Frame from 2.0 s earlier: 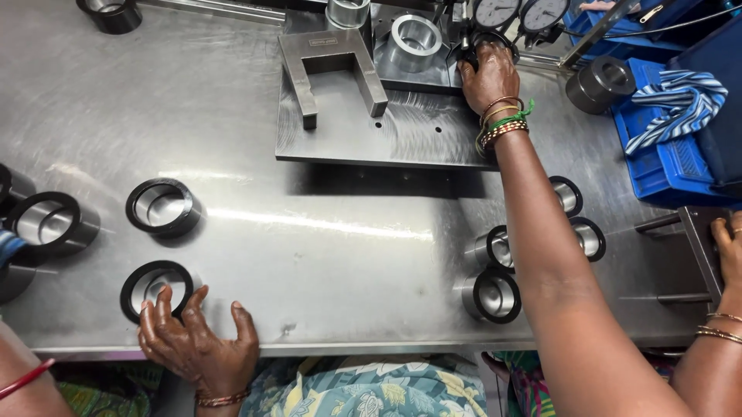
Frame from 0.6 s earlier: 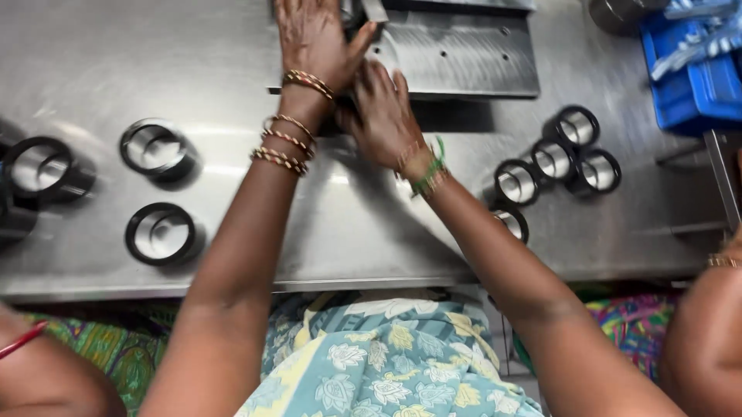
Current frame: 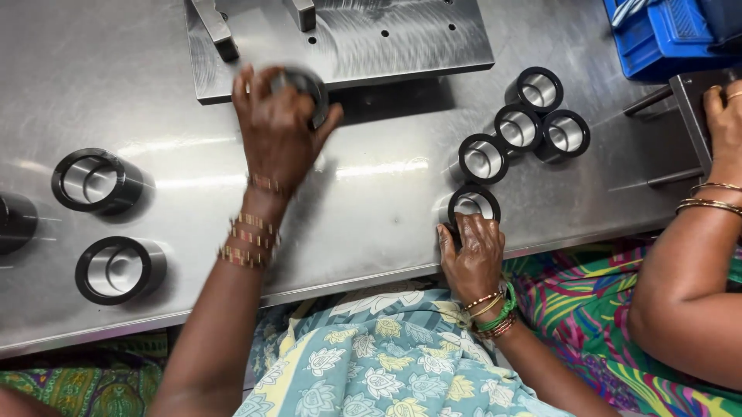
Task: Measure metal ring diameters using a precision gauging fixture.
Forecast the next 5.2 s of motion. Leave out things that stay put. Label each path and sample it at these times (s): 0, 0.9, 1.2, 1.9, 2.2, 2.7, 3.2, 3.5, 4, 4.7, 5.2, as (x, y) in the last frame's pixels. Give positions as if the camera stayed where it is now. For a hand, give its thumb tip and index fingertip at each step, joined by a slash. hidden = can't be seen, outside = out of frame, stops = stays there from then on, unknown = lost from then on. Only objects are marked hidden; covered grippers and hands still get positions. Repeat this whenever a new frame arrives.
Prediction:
black metal ring: (297, 95) (176, 199) (174, 190) (176, 190) (168, 188) (164, 199) (165, 196) (169, 197) (164, 191) (162, 189) (156, 215)
black metal ring: (474, 207) (446, 2) outside outside outside (254, 22) outside (259, 14) (260, 146) (172, 137) (172, 137)
left hand: (338, 106)/(308, 116) (220, 199)/(191, 202) (217, 189)/(192, 195) (216, 187)/(195, 196) (211, 185)/(191, 191) (211, 191)/(191, 195) (213, 189)/(197, 194) (215, 189)/(195, 193) (212, 188)/(192, 192) (212, 185)/(189, 187) (393, 101)/(371, 82)
right hand: (438, 228)/(456, 216) (422, 45)/(445, 22) outside outside (390, 0)/outside (266, 70)/(274, 42) (254, 42)/(261, 16) (259, 65)/(268, 34) (267, 177)/(278, 165) (466, 174)/(487, 148) (455, 178)/(476, 166)

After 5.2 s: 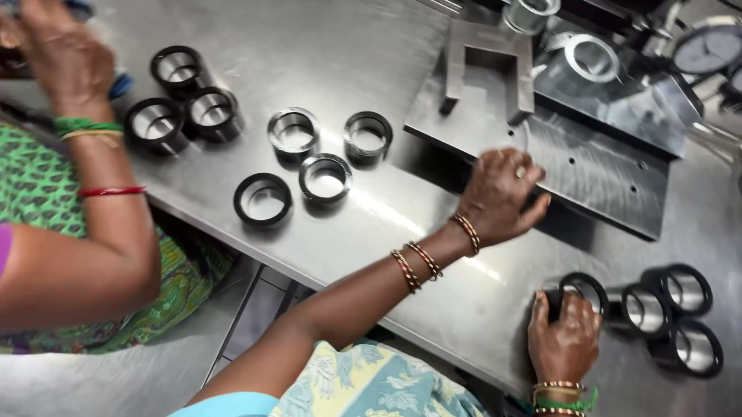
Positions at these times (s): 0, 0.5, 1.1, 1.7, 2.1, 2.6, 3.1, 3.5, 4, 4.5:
black metal ring: (580, 297) (585, 292) (588, 294) (587, 293) (594, 293) (580, 291) (659, 146) (664, 90) (662, 79) (670, 85)
left hand: (542, 201)/(534, 176) (527, 211)/(525, 190) (528, 210)/(527, 193) (515, 208)/(512, 205) (511, 204)/(513, 199) (501, 210)/(496, 197) (507, 210)/(503, 197) stops
right hand: (542, 296)/(567, 299) (546, 292)/(573, 297) (550, 294)/(577, 298) (548, 287)/(573, 287) (549, 288)/(575, 287) (535, 288)/(551, 285) (617, 158)/(651, 153) (620, 109)/(652, 99) (624, 89)/(645, 84) (619, 102)/(640, 99)

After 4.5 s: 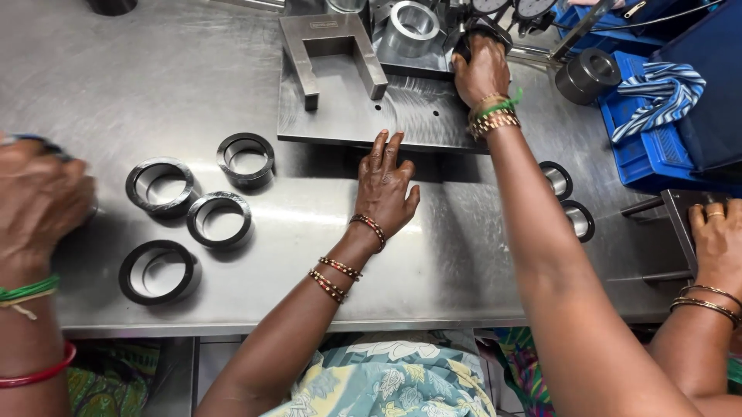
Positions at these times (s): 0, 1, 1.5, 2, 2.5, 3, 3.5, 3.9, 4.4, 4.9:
black metal ring: (485, 35) (342, 80) (345, 70) (352, 62) (355, 82) (305, 206) (252, 224) (201, 210) (200, 206) (218, 223)
left hand: (416, 188)/(407, 177) (422, 200)/(411, 161) (424, 208)/(409, 179) (423, 210)/(419, 175) (420, 220)/(418, 189) (460, 236)/(447, 215) (449, 227)/(436, 212) (443, 227)/(432, 213) (442, 228)/(432, 217) (441, 221)/(431, 214)
right hand: (456, 58)/(469, 50) (329, 116)/(335, 91) (327, 108)/(330, 82) (332, 104)/(339, 75) (332, 119)/(342, 96) (302, 238)/(305, 223) (258, 251)/(263, 251) (190, 244)/(195, 243) (195, 247)/(192, 231) (525, 168)/(543, 150)

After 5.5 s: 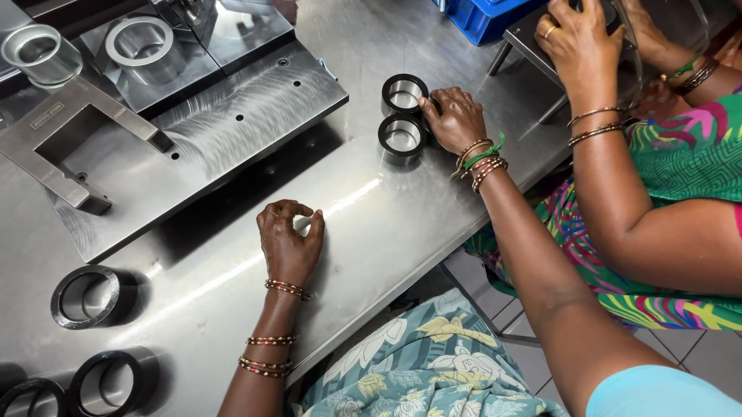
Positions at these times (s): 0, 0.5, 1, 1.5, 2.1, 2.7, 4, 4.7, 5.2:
black metal ring: (401, 137) (385, 145) (375, 152) (307, 215) (267, 222) (281, 237) (207, 14) (212, 90) (116, 179)
black metal ring: (405, 94) (403, 93) (394, 104) (315, 169) (279, 189) (274, 191) (257, 190) (261, 195) (269, 197)
black metal ring: (436, 116) hidden hidden hidden (328, 199) (335, 197) stops
left hand: (319, 216)/(309, 216) (318, 216)/(307, 216) (316, 214)/(306, 215) (313, 203)/(290, 200) (279, 198)/(263, 201) (261, 195)/(251, 191) (282, 192)/(263, 184) (276, 193)/(257, 186) (291, 200)/(248, 179)
right hand: (419, 102)/(433, 98) (383, 126)/(401, 99) (383, 145)/(394, 117) (320, 210)/(325, 178) (295, 247)/(293, 217) (297, 271)/(293, 261) (212, 46)/(212, 17) (223, 117)/(226, 83) (150, 211)/(142, 180)

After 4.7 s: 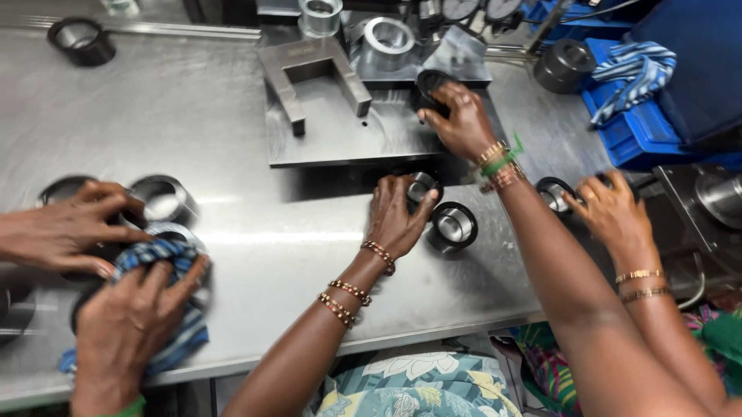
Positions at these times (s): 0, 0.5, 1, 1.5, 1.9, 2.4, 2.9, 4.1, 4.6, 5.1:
black metal ring: (436, 93) (342, 114) (326, 81) (344, 92) (346, 77) (360, 113) (266, 202) hidden hidden hidden
black metal ring: (422, 189) (424, 195) (425, 200) (427, 206) (433, 179) (430, 177) (426, 179) (422, 186) stops
left hand: (436, 195)/(412, 180) (437, 207)/(413, 170) (438, 205)/(416, 164) (414, 201)/(400, 188) (381, 101)/(348, 81) (392, 129)/(367, 135) (306, 208)/(280, 219) (243, 127)/(246, 130) (251, 124)/(255, 123) (275, 130)/(262, 120)
right hand: (421, 115)/(437, 93) (336, 150)/(342, 124) (318, 119)/(323, 91) (381, 153)/(376, 126) (408, 195)/(424, 177) (411, 199)/(421, 187) (408, 201)/(418, 191) unknown

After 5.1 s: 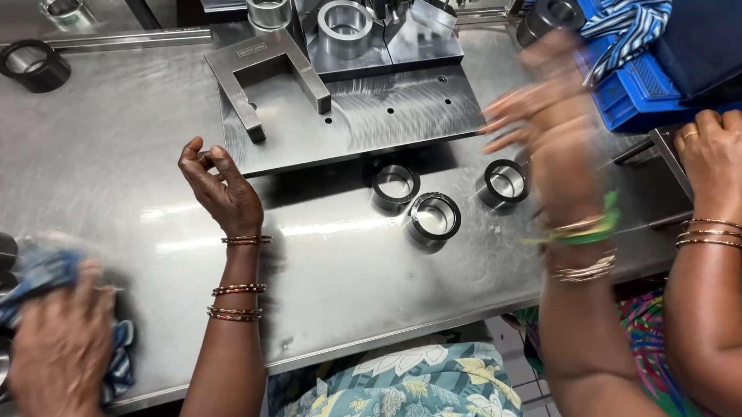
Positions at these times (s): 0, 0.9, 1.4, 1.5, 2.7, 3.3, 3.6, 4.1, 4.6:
black metal ring: (432, 219) (436, 224) (425, 40) (425, 32) (415, 26) (290, 115) (266, 80) (276, 85) (292, 76)
left hand: (217, 149)/(205, 138) (220, 147)/(213, 143) (243, 149)/(224, 147) (250, 149)/(235, 148) (267, 151)/(244, 150) (258, 137)/(240, 141) (251, 136)/(240, 143) (247, 141)/(239, 149) (330, 91)/(289, 71)
right hand: (522, 142)/(538, 103) (422, 242)/(434, 229) (419, 79)/(436, 49) (410, 58)/(429, 34) (402, 50)/(421, 24) (293, 152)/(301, 129) (269, 121)/(275, 93) (314, 157)/(312, 108) (393, 206)/(402, 189)

